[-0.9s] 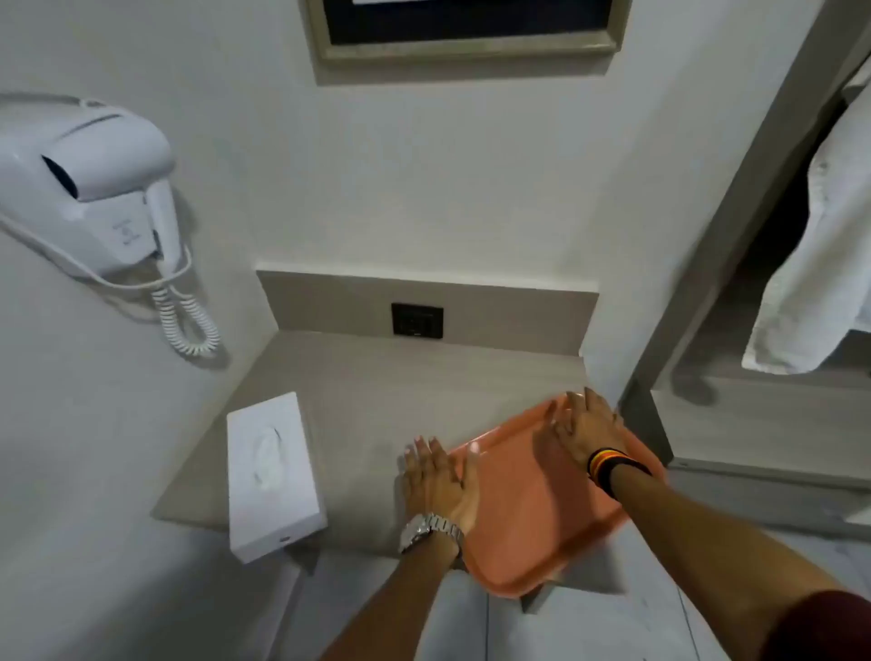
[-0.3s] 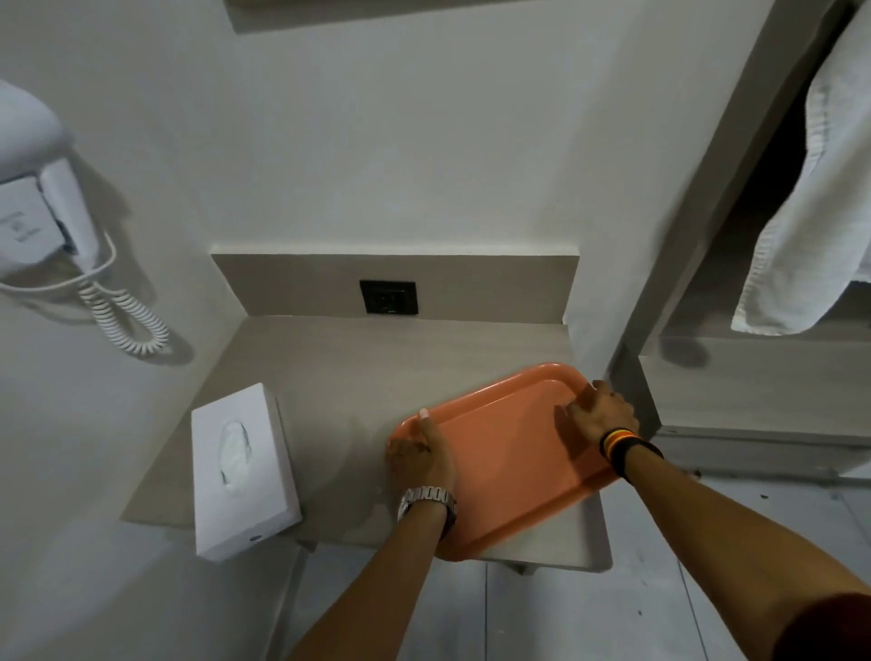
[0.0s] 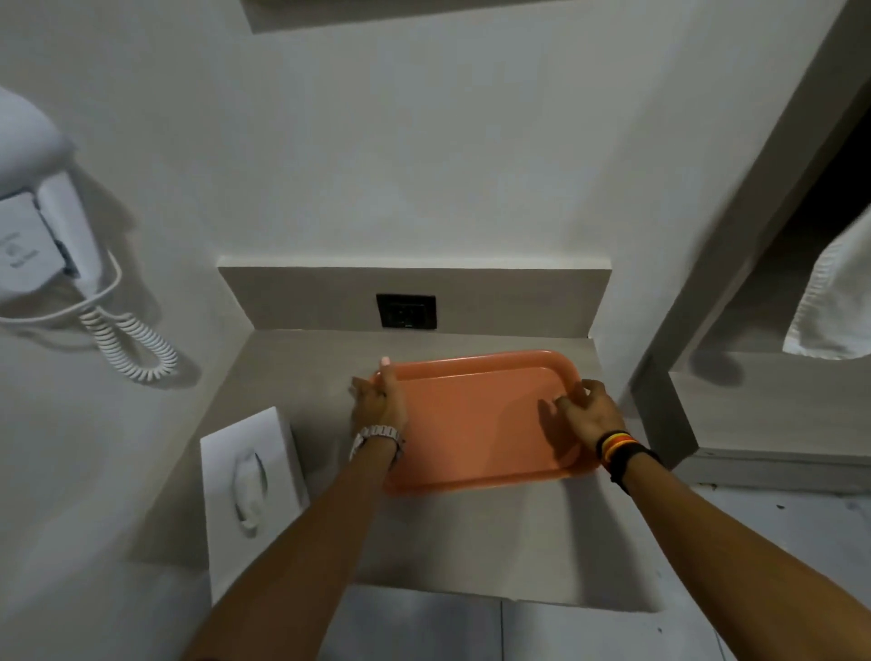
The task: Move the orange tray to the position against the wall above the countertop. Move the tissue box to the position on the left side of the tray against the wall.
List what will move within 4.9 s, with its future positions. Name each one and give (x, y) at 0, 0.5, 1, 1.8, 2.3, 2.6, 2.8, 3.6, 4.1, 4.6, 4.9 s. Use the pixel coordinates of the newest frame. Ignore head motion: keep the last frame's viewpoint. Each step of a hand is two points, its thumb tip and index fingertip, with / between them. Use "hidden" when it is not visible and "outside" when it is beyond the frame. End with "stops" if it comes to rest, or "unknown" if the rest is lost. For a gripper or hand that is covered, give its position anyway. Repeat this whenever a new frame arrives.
orange plastic tray: (483, 421) (449, 403) (446, 403) (441, 378) (449, 381) stops
white tissue box: (252, 499) (252, 499) (252, 499) (252, 499) (252, 499) (259, 499) (261, 495) (254, 392) (248, 394) (245, 390) (246, 369)
left hand: (382, 359)/(351, 378) (365, 341)/(345, 349) (403, 481)/(373, 443) (387, 445)/(359, 411) (248, 478)/(206, 473) (204, 520)/(201, 529) (196, 513)/(220, 522) (198, 382)/(213, 406) (236, 433)/(208, 419) (275, 460)/(240, 436) (263, 427)/(225, 411)
right hand: (554, 396)/(579, 385) (519, 390)/(544, 382) (480, 500)/(513, 459) (467, 467)/(493, 429) (317, 484)/(341, 438) (273, 523)/(285, 492) (251, 533)/(285, 491) (241, 407)/(265, 387) (275, 457)/(292, 423) (314, 501)/(331, 459) (313, 500)/(329, 459)

